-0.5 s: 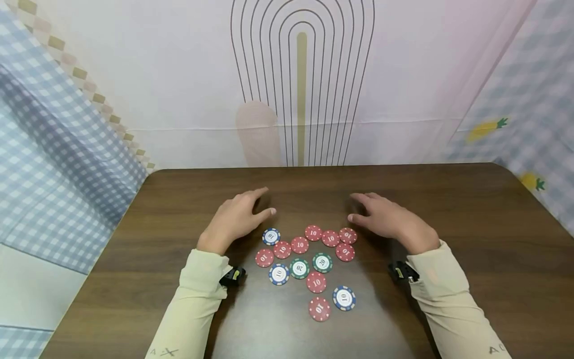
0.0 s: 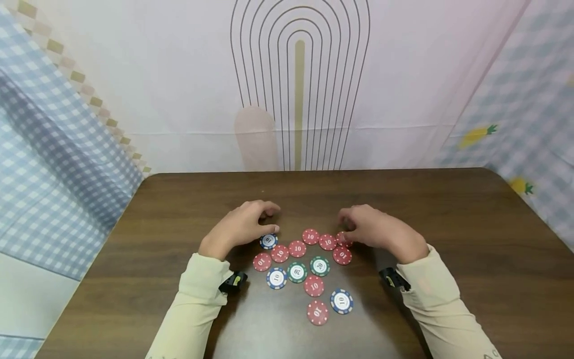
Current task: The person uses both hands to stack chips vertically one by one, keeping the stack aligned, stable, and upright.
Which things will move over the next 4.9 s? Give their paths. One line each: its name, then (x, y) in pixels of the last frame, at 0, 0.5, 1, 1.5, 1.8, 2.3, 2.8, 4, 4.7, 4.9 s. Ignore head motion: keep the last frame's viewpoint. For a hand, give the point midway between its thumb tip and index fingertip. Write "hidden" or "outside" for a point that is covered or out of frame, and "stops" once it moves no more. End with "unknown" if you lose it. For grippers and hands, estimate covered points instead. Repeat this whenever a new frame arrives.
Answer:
green and white poker chip: (320, 266) (320, 266) (319, 267) (317, 264) (312, 253) (304, 252) stops
red poker chip: (310, 236) (310, 236) (310, 236) (310, 236) hidden hidden hidden (312, 236) (315, 243) (311, 249)
left hand: (282, 220) (294, 240) (297, 251) stops
right hand: (342, 232) (323, 263) (321, 270) (314, 265) (314, 256) (308, 254) (306, 250) (316, 239) (320, 247) (316, 253)

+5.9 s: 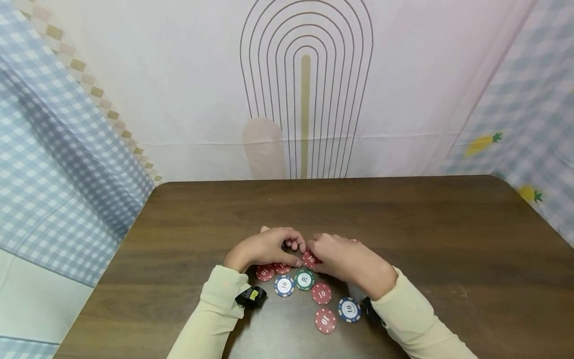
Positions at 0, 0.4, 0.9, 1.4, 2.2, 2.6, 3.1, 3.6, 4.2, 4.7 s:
red poker chip: hidden (337, 259) (336, 256) (335, 254) (331, 250) (324, 248) (317, 253) (314, 259) stops
left hand: (304, 258) (307, 255) (310, 256) (311, 257) (310, 259) (309, 259) (314, 256) (315, 255) (314, 260) (319, 262)
right hand: (318, 262) (332, 252) (338, 257) (338, 257) (333, 251) (328, 252) (321, 255) (320, 258) (322, 256) (331, 251)

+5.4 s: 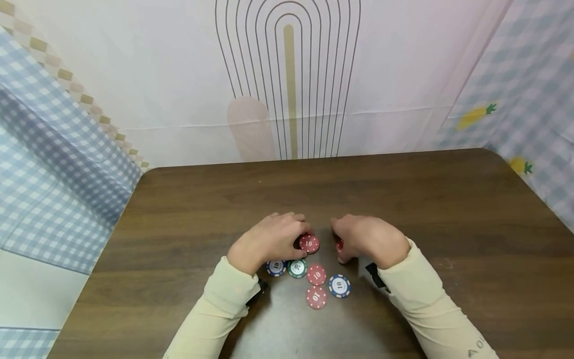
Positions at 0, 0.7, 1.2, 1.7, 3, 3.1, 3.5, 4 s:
red poker chip: (341, 245) (336, 243) (317, 238) (305, 241) stops
right hand: (340, 248) (339, 245) (322, 240) (314, 244) (315, 255) (316, 261) (335, 281) (334, 285)

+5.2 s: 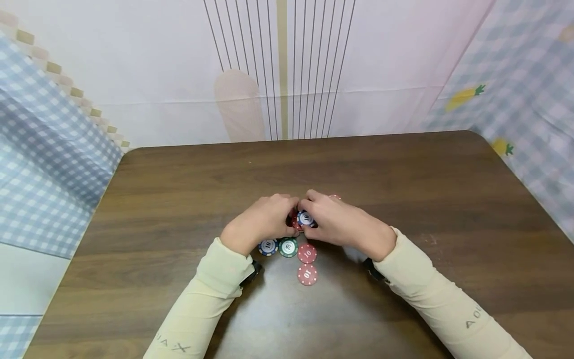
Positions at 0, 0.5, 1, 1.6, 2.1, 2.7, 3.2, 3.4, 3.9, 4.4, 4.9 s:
red poker chip: (335, 198) (335, 198) (335, 198) (335, 198) (333, 200) (331, 204) (326, 208) (322, 206) (298, 216) stops
right hand: (307, 220) (300, 222) (302, 222) (331, 243) (340, 220) (335, 210) (331, 210) (328, 210) (304, 218) stops

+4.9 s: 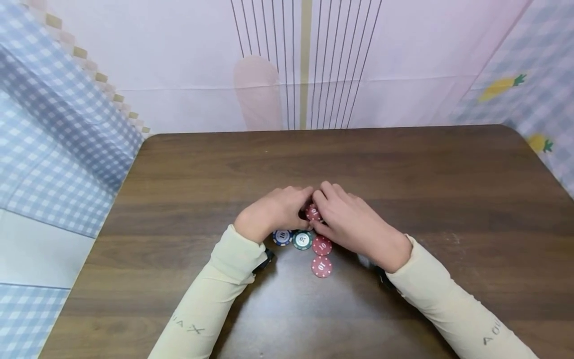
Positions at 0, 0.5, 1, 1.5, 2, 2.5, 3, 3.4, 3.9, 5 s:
red poker chip: (322, 245) (320, 247) (317, 247) (319, 237) (319, 215) stops
red poker chip: (321, 266) (321, 266) (321, 266) (321, 266) (321, 266) (321, 266) (321, 266) (321, 266) (320, 271) (318, 279)
right hand: (319, 215) (325, 243) (321, 247) (321, 234) (322, 217) (319, 211) (315, 215) (311, 246) (322, 273) (320, 275)

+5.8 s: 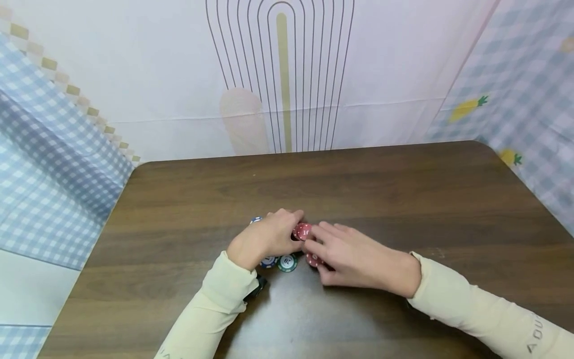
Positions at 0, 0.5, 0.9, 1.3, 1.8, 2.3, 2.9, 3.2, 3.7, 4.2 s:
red poker chip: (314, 258) (307, 233) stops
left hand: (305, 236) (300, 238) (295, 245) (295, 244) (296, 242) (295, 240) (278, 225) (260, 225) stops
right hand: (318, 258) (313, 234) (310, 235) (315, 237) (310, 236) stops

